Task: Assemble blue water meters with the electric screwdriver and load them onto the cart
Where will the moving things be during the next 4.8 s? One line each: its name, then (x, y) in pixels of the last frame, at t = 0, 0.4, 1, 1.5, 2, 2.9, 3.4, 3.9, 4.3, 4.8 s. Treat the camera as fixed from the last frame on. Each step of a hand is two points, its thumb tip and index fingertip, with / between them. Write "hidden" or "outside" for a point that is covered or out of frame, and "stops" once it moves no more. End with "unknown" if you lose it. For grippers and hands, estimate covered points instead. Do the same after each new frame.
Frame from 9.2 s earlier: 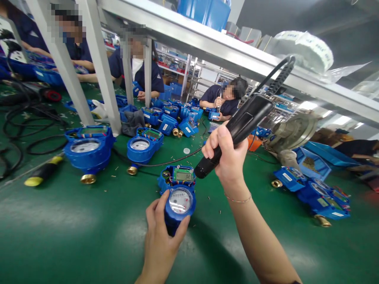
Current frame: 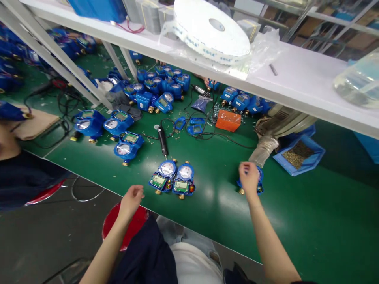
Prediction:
blue water meter: (163, 177) (166, 178) (161, 176) (161, 181) (170, 185) (169, 190) stops
blue water meter: (184, 180) (184, 181) (197, 187) (207, 192) (190, 188) stops
left hand: (145, 186)/(144, 185) (174, 173)/(171, 160) (168, 176)/(179, 164) (162, 196)/(175, 199) (168, 208)/(170, 217) (178, 173)/(178, 173) stops
right hand: (240, 166)/(240, 164) (182, 180)/(176, 171) unknown

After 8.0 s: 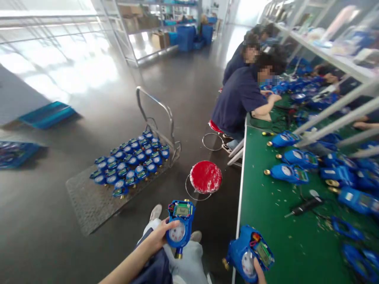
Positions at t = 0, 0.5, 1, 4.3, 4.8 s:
blue water meter: (179, 223) (96, 217) (86, 219) hidden hidden
blue water meter: (204, 238) (125, 195) (94, 197) hidden hidden
left hand: (179, 221)/(179, 218) (84, 212)/(93, 213) (81, 210)/(82, 213) outside unknown

